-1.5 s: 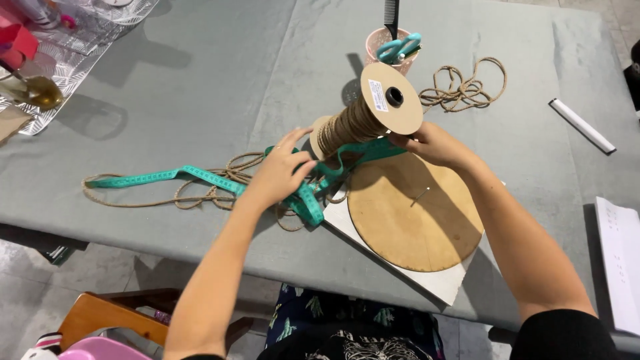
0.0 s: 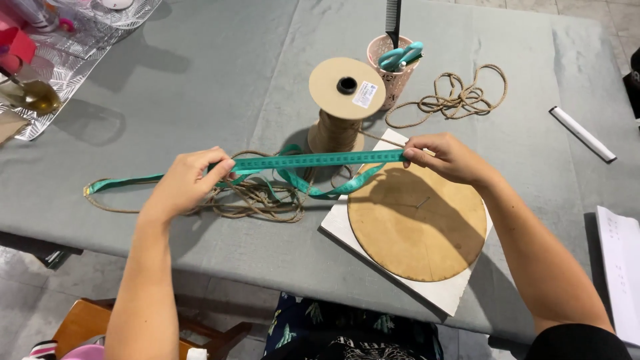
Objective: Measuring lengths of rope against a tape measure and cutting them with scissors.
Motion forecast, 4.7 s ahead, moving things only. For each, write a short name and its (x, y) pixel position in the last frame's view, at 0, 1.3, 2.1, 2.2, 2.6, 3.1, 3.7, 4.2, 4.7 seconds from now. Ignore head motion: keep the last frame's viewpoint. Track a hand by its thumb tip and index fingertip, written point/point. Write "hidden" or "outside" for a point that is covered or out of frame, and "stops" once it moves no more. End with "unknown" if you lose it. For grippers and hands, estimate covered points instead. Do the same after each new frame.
teal tape measure: (315, 160) (277, 194) (289, 202) (289, 203) (365, 165) (408, 179) (428, 170) (447, 160) (463, 164)
long brown rope: (250, 198) (238, 192) (238, 191) (238, 190) (229, 192) (244, 189) (243, 187) (239, 189) (250, 188)
left hand: (231, 163)/(227, 177) (365, 172)/(373, 161) (377, 172)/(377, 173) (374, 169)/(372, 171) (327, 154)/(325, 160) (363, 162)/(361, 169) (361, 166)/(357, 169) (345, 167)/(342, 173) (388, 166)/(384, 169)
right hand: (406, 152)/(408, 166) (395, 180)/(397, 181) (392, 173)/(388, 152) (394, 176)/(396, 139) (507, 128)/(507, 123) (485, 139)/(501, 125) (489, 155)/(483, 140) (505, 130)/(496, 131) (403, 192)/(389, 184)

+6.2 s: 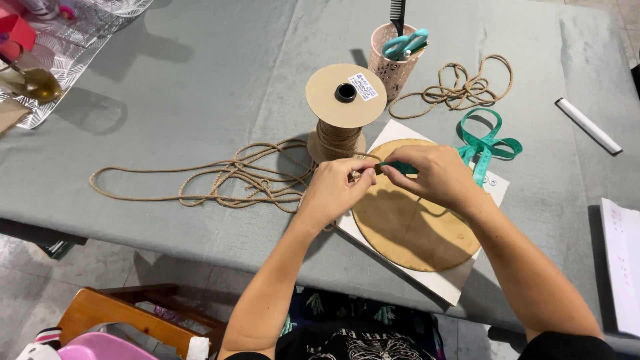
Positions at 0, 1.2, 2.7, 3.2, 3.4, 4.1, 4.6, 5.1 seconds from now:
teal tape measure: (470, 150) (472, 153) (451, 153) (462, 148) (454, 142) (444, 145) (435, 150) (434, 148)
long brown rope: (240, 178) (239, 179) (269, 190) (248, 184) (263, 187) (261, 186) (234, 185) (261, 188)
cardboard rope spool: (342, 117) (342, 117) (346, 116) (319, 82) (329, 80) (322, 88) stops
left hand: (374, 172)/(380, 168) (347, 169)/(353, 170) (288, 162)/(289, 162) (301, 137)/(303, 139) (280, 138)/(281, 140) (260, 146)/(263, 148) (297, 155)/(300, 158) (276, 160)/(279, 162)
right hand: (387, 168)/(388, 165) (378, 169)/(372, 170) (354, 155)/(351, 148) (349, 124)/(355, 117) (366, 123)/(371, 131) (370, 123)/(373, 128) (305, 149)/(294, 152) (336, 143)/(345, 155)

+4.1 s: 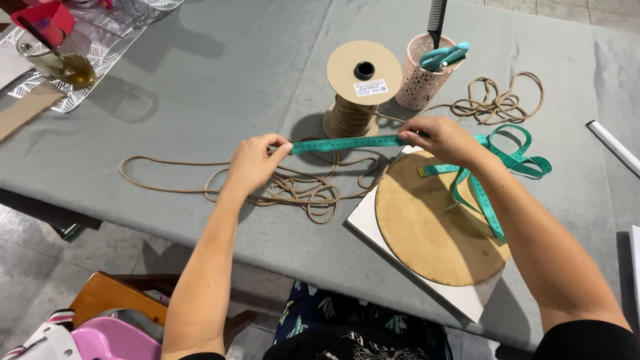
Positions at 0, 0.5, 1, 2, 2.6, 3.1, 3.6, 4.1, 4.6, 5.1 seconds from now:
teal tape measure: (475, 160) (467, 165) (467, 163) (476, 164) (477, 164) (478, 164) (391, 135) (373, 139) (349, 171) (344, 141)
long brown rope: (285, 187) (261, 185) (287, 189) (292, 188) (292, 188) (293, 187) (282, 181) (270, 181) stops
left hand: (288, 147)/(289, 150) (326, 159)/(327, 162) (304, 163)/(306, 165) (316, 160)/(317, 160) (314, 155)/(316, 156) (315, 153)/(316, 154) (263, 143)/(264, 142) (147, 148)/(145, 153) (156, 159)/(154, 164) (132, 161)/(131, 164)
right hand: (399, 132)/(401, 137) (335, 155)/(322, 156) (366, 151)/(373, 163) (383, 151)/(380, 158) (385, 150)/(378, 156) (384, 149)/(381, 156) (397, 129)/(399, 143) (433, 134)/(435, 144) (381, 158)/(379, 161) (381, 136)/(385, 143)

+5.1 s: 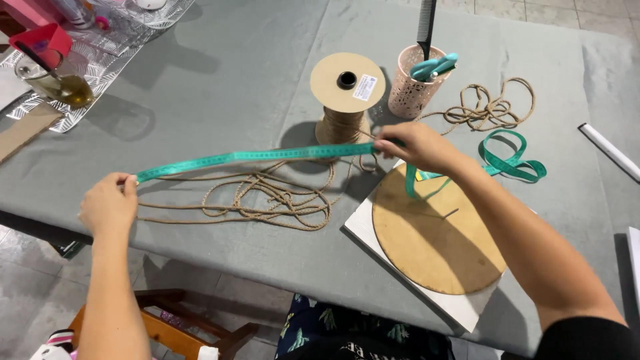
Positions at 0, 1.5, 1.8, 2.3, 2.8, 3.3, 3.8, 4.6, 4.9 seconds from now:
teal tape measure: (340, 151) (366, 166) (370, 177) (368, 181) (335, 168) (343, 184) (385, 208) (404, 209) (390, 201)
long brown rope: (265, 195) (261, 201) (262, 203) (260, 204) (269, 201) (269, 201) (274, 201) (253, 196) (251, 193)
left hand: (129, 179)/(129, 182) (292, 168)/(283, 180) (288, 171)/(277, 184) (245, 172)/(236, 180) (226, 182)/(216, 189) (234, 174)/(224, 178) (264, 174)/(255, 166) (372, 175)/(361, 187) (351, 176)/(340, 189)
right hand: (376, 146)/(380, 153) (416, 148)/(417, 154) (417, 161)/(420, 170) (409, 168)/(410, 171) (360, 154)/(361, 150) (407, 165)/(405, 170) (408, 172)/(404, 173) (390, 172)/(390, 178) (395, 169)/(397, 173)

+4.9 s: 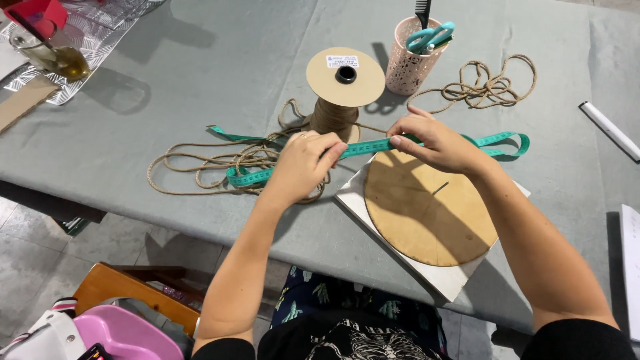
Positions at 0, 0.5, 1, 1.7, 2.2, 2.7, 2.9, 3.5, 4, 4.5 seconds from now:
teal tape measure: (367, 147) (355, 155) (371, 158) (421, 151) stops
teal-handled scissors: (428, 38) (428, 38) (428, 38) (428, 38) (486, 1) (497, 166) (492, 166) (494, 183) (504, 217) (421, 189)
left hand: (345, 148)/(334, 161) (326, 153)/(322, 163) (372, 142)/(373, 151) (369, 144)/(370, 154) (381, 155)/(382, 164) (398, 159)/(397, 169) (403, 161)/(402, 167) (401, 164)/(406, 163) (403, 157)/(405, 160) (400, 163)/(403, 168)
right hand: (389, 141)/(391, 147) (383, 144)/(382, 147) (382, 146)/(383, 149) (450, 68)/(452, 58) outside/(546, 4) (572, 183)/(545, 196) (534, 193)/(505, 191) (487, 197)/(503, 173) (492, 236)/(488, 239) (412, 197)/(416, 214)

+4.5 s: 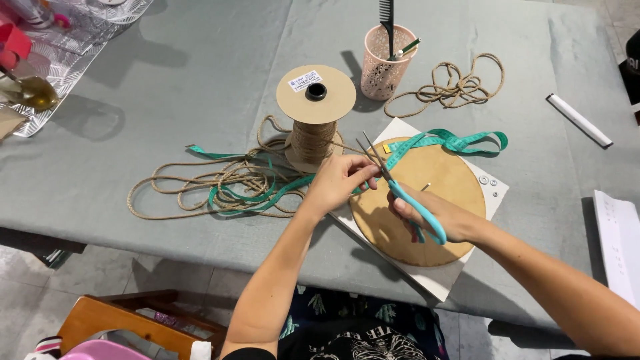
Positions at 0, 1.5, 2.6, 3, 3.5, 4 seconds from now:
teal tape measure: (392, 160) (392, 160) (392, 160) (392, 160) (392, 160) (370, 164)
long brown rope: (232, 186) (219, 186) (229, 185) stops
teal-handled scissors: (400, 192) (413, 47) (413, 41) stops
left hand: (378, 169)/(381, 173) (333, 178)/(333, 175) (356, 158)/(349, 156) (328, 141)/(321, 139) (331, 185)/(327, 181) (321, 157)/(318, 157)
right hand: (392, 200)/(398, 216) (440, 34)/(426, 30) (501, 171)/(505, 159) (422, 199)/(423, 174) (418, 197)/(419, 184) (413, 190)/(413, 184)

